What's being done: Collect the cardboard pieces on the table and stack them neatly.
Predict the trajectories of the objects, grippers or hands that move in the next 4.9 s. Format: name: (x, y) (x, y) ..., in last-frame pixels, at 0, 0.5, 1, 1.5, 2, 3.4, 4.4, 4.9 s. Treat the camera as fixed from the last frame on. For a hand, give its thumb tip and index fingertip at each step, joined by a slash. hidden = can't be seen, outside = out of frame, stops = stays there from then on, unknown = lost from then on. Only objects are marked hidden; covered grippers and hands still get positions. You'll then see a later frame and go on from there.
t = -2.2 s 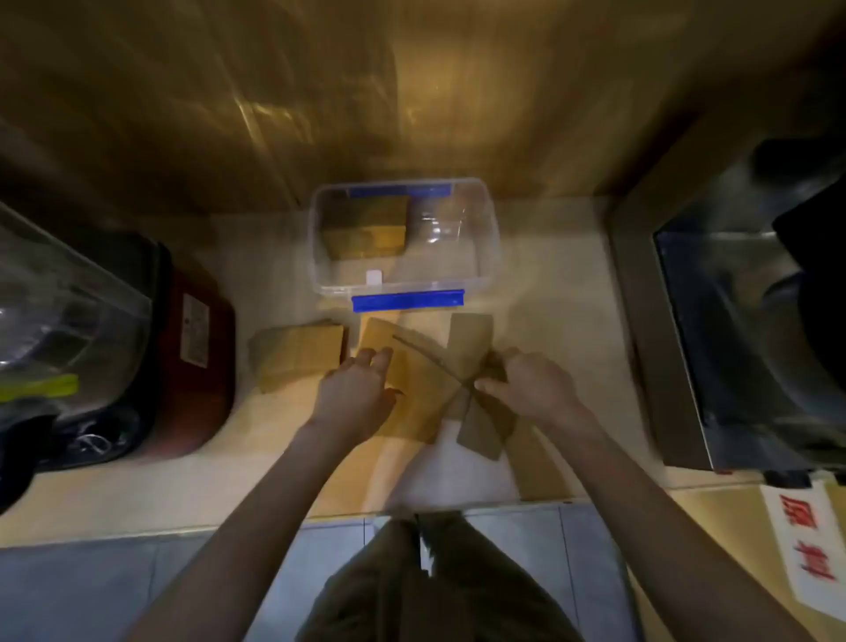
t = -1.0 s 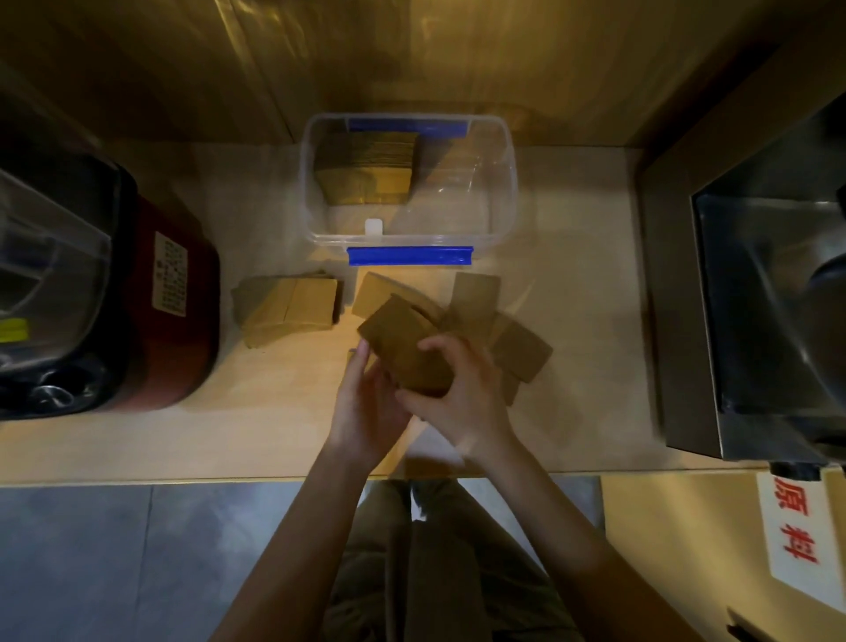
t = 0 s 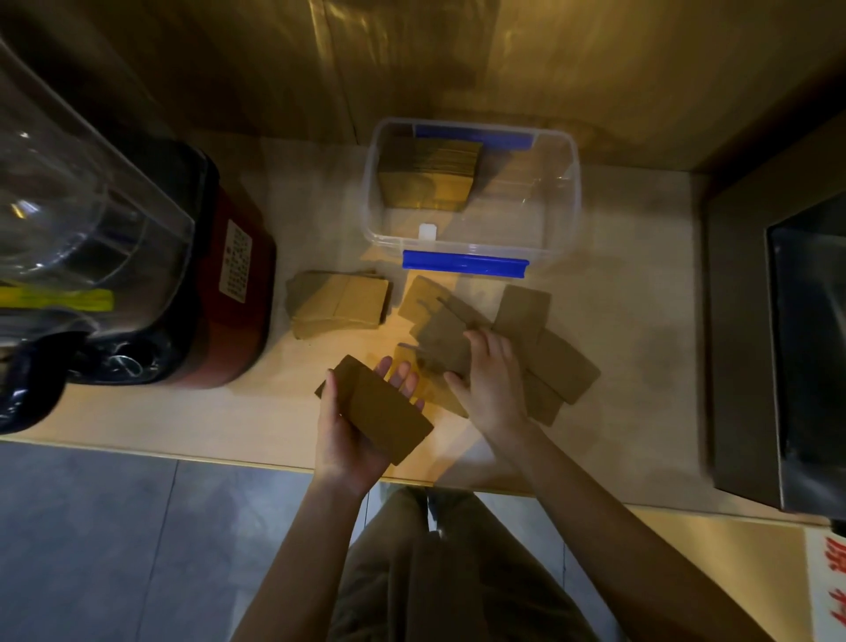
stack of brown cardboard pieces: (377, 409) (384, 399) (401, 393) (382, 398) (381, 396) (350, 424) (352, 398) (357, 387)
brown cardboard piece: (447, 339) (419, 347) hidden hidden hidden hidden hidden hidden
left hand: (341, 370)/(399, 356) (361, 359)/(404, 349) (395, 356)/(426, 354) (371, 360)/(398, 353) (368, 355)/(402, 351) (336, 380)/(365, 379) (332, 359)/(369, 353) (330, 344)/(373, 340)
right hand: (446, 369)/(468, 327) (413, 384)/(439, 331) (409, 409)/(419, 384) (478, 339)/(541, 328) (502, 338)/(550, 330) (437, 407)/(442, 361) (437, 342)/(450, 297) (432, 334)/(452, 286)

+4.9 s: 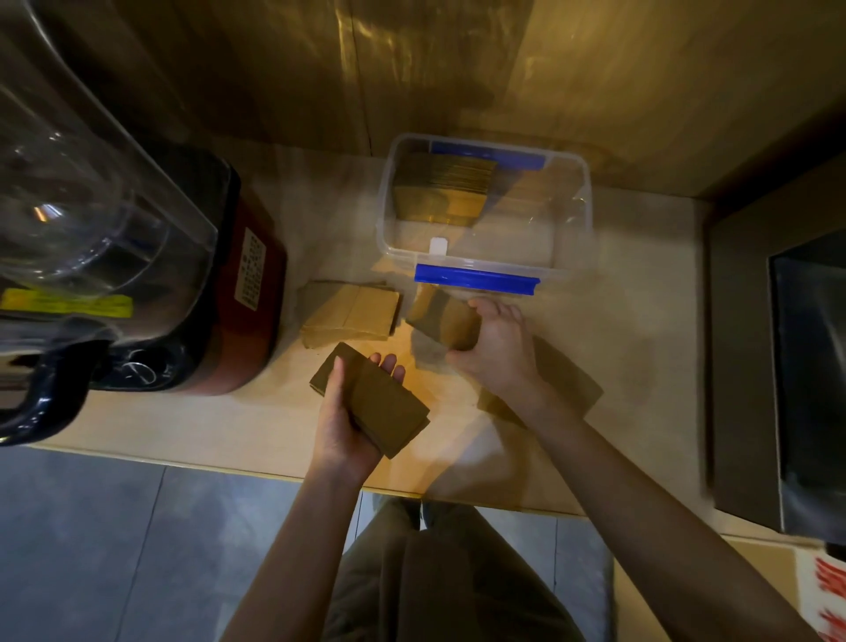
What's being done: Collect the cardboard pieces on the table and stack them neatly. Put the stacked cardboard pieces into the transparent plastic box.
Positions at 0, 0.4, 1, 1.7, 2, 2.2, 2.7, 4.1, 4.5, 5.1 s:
stack of brown cardboard pieces: (370, 400) (406, 411) (456, 427) (475, 428) (473, 432) (468, 433) (464, 429) (457, 384) (481, 380) (473, 385)
brown cardboard piece: (444, 318) (431, 356) hidden hidden hidden hidden hidden hidden hidden hidden
brown cardboard piece: (496, 404) (496, 404) (516, 402) hidden hidden hidden hidden hidden hidden hidden
brown cardboard piece: (566, 377) (566, 377) (566, 377) (551, 374) (540, 382) (531, 392) (532, 383) hidden hidden hidden
left hand: (346, 357)/(386, 353) (376, 364)/(433, 350) (454, 389)/(473, 382) (473, 387)/(491, 384) (470, 395)/(488, 388) (464, 395)/(483, 388) (457, 386)/(479, 382) (473, 394)/(477, 344) (448, 393)/(454, 351) (447, 399)/(433, 343)
right hand: (443, 349)/(464, 301) (424, 399)/(451, 345) (497, 415)/(517, 376) (549, 402)/(583, 366) (536, 412)/(569, 373) (525, 420)/(552, 376) (519, 411)/(558, 376) (478, 419)/(472, 393) (506, 401)/(507, 368) (501, 404)/(513, 360)

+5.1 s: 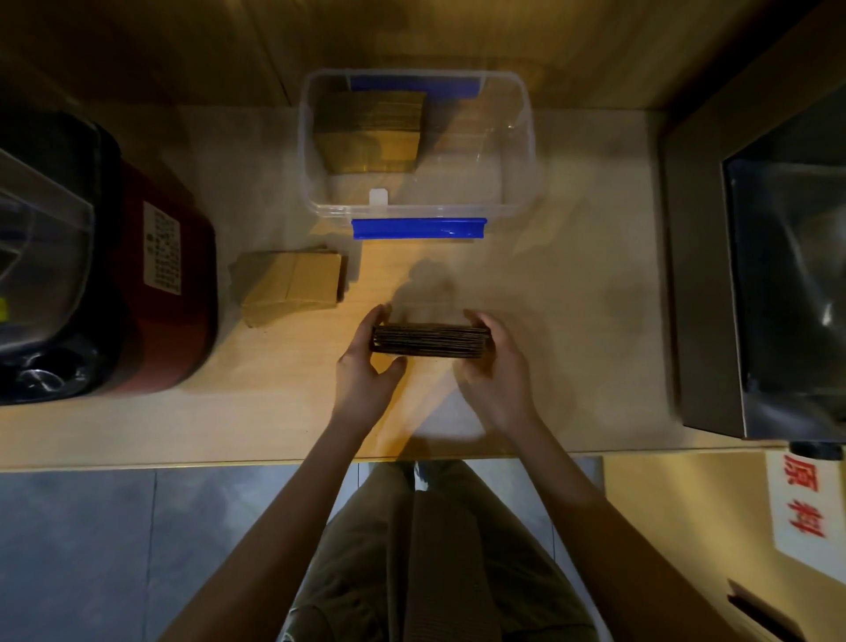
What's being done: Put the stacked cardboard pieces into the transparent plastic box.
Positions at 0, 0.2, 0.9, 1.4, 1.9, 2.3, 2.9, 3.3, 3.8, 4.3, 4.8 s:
stack of brown cardboard pieces: (430, 340) (430, 336) (432, 330) (364, 307) (282, 281) (284, 279) (292, 282) (329, 287) (426, 320) stops
left hand: (405, 358)/(382, 303) (404, 355)/(378, 304) (396, 349)/(378, 307) (319, 298)/(314, 295) (248, 291)/(232, 300) (250, 289)/(224, 292) (270, 279)/(240, 286) (316, 313)/(292, 288) (406, 348)/(374, 297) (419, 358)/(381, 306) (415, 361)/(376, 308)
right hand: (461, 356)/(469, 309) (458, 352)/(461, 316) (467, 347)/(474, 308) (406, 306)/(413, 291) (316, 266)/(319, 269) (314, 256)/(326, 258) (318, 273)/(327, 271) (359, 286)/(360, 268) (456, 347)/(469, 301) (445, 356)/(472, 307) (447, 358)/(471, 306)

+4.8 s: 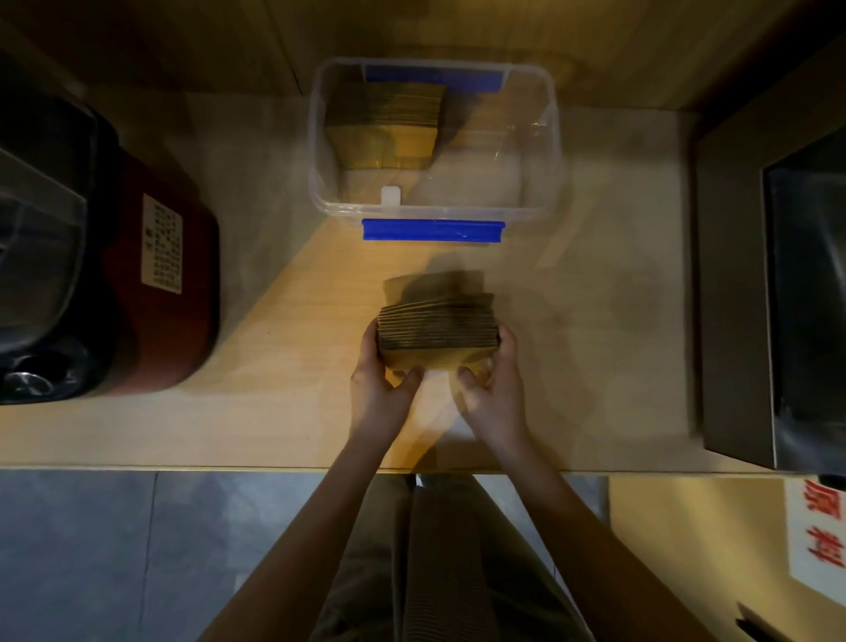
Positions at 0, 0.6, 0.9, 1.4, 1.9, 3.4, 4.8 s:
stack of brown cardboard pieces: (438, 332) (436, 336) (438, 350) (439, 349) (438, 344) (431, 337) (398, 167)
brown cardboard piece: (434, 287) (434, 287) (434, 287) (431, 297) (431, 312) hidden hidden
left hand: (423, 370)/(384, 313) (421, 363)/(381, 301) (410, 373)/(389, 326) (410, 373)/(389, 326) (412, 368)/(378, 310) (407, 362)/(372, 302) (363, 175)/(356, 137)
right hand: (457, 368)/(485, 315) (456, 366)/(478, 310) (495, 360)/(488, 315) (465, 310)/(464, 266) (486, 312)/(472, 303) (457, 365)/(468, 305) (419, 182)/(422, 150)

